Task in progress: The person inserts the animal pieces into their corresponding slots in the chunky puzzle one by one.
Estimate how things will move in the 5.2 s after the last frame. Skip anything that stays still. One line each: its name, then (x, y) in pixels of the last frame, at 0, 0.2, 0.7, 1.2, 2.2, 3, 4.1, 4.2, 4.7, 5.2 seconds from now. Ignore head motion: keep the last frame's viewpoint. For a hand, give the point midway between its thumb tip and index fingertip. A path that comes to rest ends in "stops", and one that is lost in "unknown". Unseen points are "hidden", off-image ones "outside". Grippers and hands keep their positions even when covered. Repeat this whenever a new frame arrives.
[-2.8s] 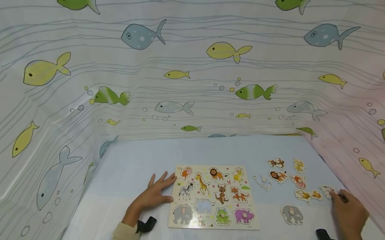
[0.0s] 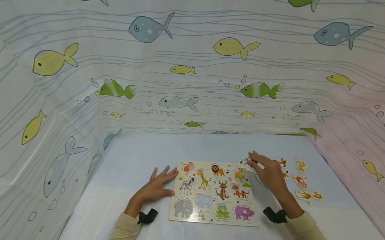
zebra puzzle piece: (246, 163) (236, 164) (219, 166) (202, 171) (187, 187) stops
right hand: (246, 160) (236, 161) (218, 163) (199, 168) (183, 182) (181, 185) (209, 169) (216, 167) (262, 156) (297, 156)

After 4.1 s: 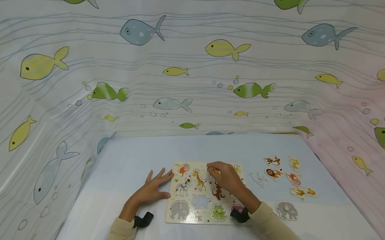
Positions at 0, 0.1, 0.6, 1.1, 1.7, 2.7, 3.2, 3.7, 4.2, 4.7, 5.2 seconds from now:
small yellow animal puzzle piece: (294, 163) (294, 163) (294, 163) (294, 163) (294, 163) (294, 163) (293, 162) (292, 155) (289, 150) (279, 154) (264, 159)
right hand: (204, 169) (211, 167) (256, 155) (290, 154) (290, 162) (291, 162) (291, 162) (292, 156) (287, 154) (277, 158) (261, 162)

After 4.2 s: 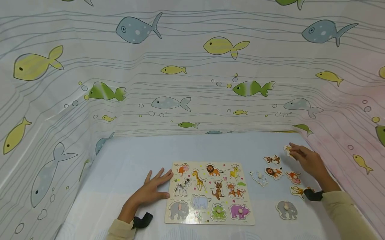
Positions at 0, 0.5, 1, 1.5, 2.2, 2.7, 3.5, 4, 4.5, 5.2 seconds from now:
small yellow animal puzzle piece: (289, 149) (279, 153) (264, 158) (251, 166) (237, 169) stops
right hand: (287, 152) (277, 157) (261, 162) (246, 165) (235, 170) (231, 167) (229, 168) stops

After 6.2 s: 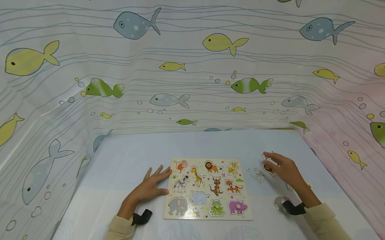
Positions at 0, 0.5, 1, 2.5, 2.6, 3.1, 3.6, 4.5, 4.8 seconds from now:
lion puzzle piece: (269, 169) (269, 169) (269, 169) (272, 169) (271, 169) (272, 164) (271, 162) (243, 163) (233, 163)
right hand: (262, 158) (275, 160) (278, 164) (269, 168) (269, 168) (270, 164) (268, 163) (240, 163) (230, 163)

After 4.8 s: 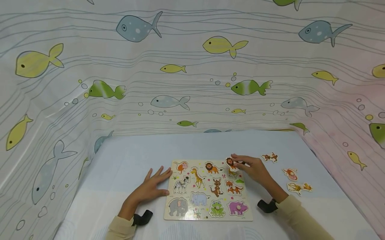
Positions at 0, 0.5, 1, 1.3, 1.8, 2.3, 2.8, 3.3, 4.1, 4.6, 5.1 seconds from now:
lion puzzle piece: (233, 163) (222, 163) (215, 164) (213, 165) stops
right hand: (231, 164) (218, 164) (211, 166) (209, 166) (209, 167) (207, 167) (207, 166) (206, 167) (216, 159) (253, 157) (295, 168)

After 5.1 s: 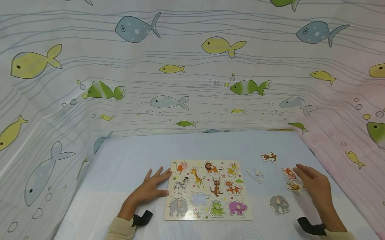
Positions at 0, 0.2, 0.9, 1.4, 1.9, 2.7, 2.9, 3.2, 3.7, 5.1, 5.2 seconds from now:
giraffe puzzle piece: (296, 187) (296, 187) (296, 187) (296, 187) (298, 188) (275, 174) (261, 171) (243, 168) (225, 168) (199, 176) (198, 177)
right hand: (294, 167) (306, 173) (302, 183) (301, 186) (302, 184) (272, 170) (258, 167) (239, 164) (218, 165) (192, 173) (192, 174)

